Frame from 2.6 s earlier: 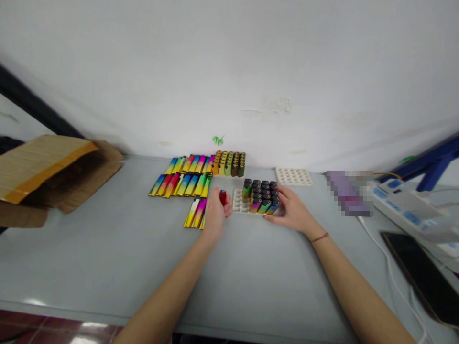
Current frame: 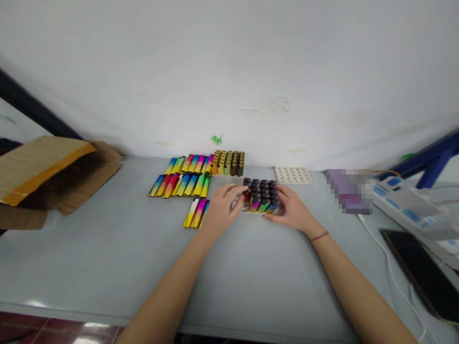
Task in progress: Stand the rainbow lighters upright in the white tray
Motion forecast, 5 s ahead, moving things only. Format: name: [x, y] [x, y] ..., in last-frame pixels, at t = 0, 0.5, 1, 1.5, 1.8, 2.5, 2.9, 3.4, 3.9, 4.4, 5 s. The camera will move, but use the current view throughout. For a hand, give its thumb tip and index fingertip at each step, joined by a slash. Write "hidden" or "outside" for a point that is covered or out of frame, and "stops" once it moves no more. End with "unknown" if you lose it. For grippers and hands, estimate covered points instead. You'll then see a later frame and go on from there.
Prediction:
silver and gold lighter: [191, 213] [191, 213] [190, 212] [176, 205] [219, 184] [220, 194] [224, 194] [226, 195] [229, 195] [226, 187] [242, 199]
left hand: [241, 197]/[247, 189] [201, 191]/[203, 190] [198, 210]/[191, 215] [190, 197]/[183, 206] [226, 182]/[222, 189] [211, 169]/[221, 195] [221, 178]/[225, 199] [222, 178]/[228, 201] [224, 176]/[231, 200] [231, 180]/[230, 179] [245, 199]/[248, 193]

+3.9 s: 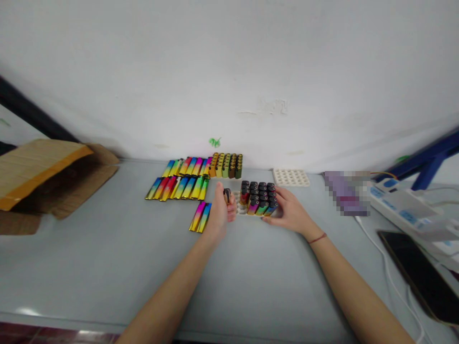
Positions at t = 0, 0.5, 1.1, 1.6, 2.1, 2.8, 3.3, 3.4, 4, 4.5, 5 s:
silver and gold lighter: [227, 198] [225, 190] [242, 202] stops
magenta rainbow lighter: [197, 216] [197, 216] [197, 216] [197, 216] [197, 216] [194, 212] [219, 190] [220, 194] stops
left hand: [222, 179]/[230, 203] [229, 183]/[228, 182] [244, 202]/[246, 196] [244, 203]/[243, 195] [201, 202]/[196, 204] [199, 212]/[195, 215] [227, 185]/[225, 192] [221, 178]/[224, 195] [213, 184]/[219, 198] [212, 184]/[218, 199] [210, 179]/[222, 195]

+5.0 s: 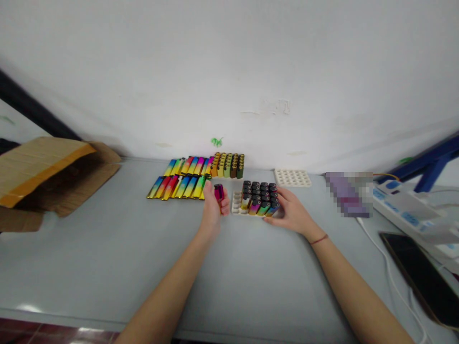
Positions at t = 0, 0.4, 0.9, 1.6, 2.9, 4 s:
magenta rainbow lighter: [219, 195] [229, 192] [240, 204] [244, 205] stops
blue and gold rainbow lighter: [208, 217] [208, 217] [208, 217] hidden [208, 216] [220, 196]
left hand: [212, 179]/[223, 194] [237, 191]/[238, 188] [243, 205]/[244, 200] [245, 209]/[243, 201] [217, 214]/[204, 216] [217, 179]/[221, 201]

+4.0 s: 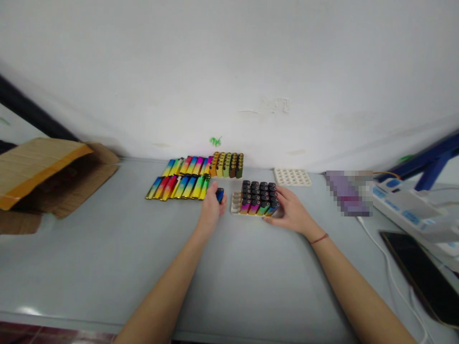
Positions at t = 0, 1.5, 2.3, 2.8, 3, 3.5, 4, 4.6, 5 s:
blue and gold rainbow lighter: [219, 196] [218, 191] [233, 188] [235, 190] stops
left hand: [216, 179]/[220, 201] [214, 178]/[221, 187] [229, 185]/[232, 180] [234, 188]/[238, 179] [234, 188]/[236, 179] [228, 188]/[236, 179] [199, 180]/[202, 177] [156, 186]/[156, 184] [162, 187]/[161, 185]

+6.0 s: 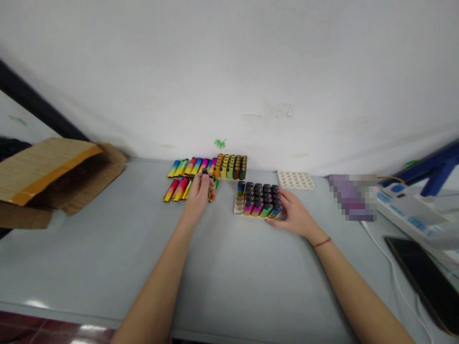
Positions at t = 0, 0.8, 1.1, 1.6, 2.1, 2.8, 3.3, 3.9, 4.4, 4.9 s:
blue and gold rainbow lighter: [204, 179] [218, 194] [216, 193] [216, 193] [217, 187] [235, 191] [239, 195] stops
red and gold rainbow lighter: [171, 190] [171, 190] [171, 190] [171, 190] [171, 190] [171, 190] [171, 190] [171, 190] [171, 188] [158, 174]
left hand: [210, 173]/[210, 176] [216, 180]/[220, 199] [213, 182]/[218, 197] [213, 182]/[218, 197] [219, 180]/[222, 185] [236, 192]/[240, 186] [238, 195]/[239, 185] [215, 182]/[218, 175] [176, 186]/[170, 189] [165, 175]/[165, 170]

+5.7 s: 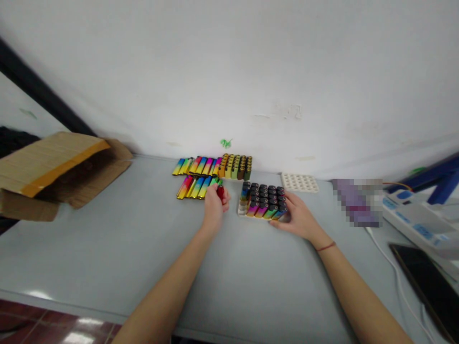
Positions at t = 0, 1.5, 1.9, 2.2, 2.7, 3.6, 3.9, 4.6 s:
red and gold rainbow lighter: [220, 193] [232, 186] [239, 195] [243, 197] [244, 199] stops
red and gold rainbow lighter: [185, 187] [185, 187] [185, 187] [185, 187] [185, 187] [186, 183] [181, 184] [217, 187]
left hand: [217, 183]/[223, 197] [237, 186]/[239, 185] [238, 192]/[241, 186] [241, 196]/[245, 191] [243, 199]/[244, 195] [190, 183]/[186, 184] [187, 183]/[183, 182] [215, 174]/[217, 185]

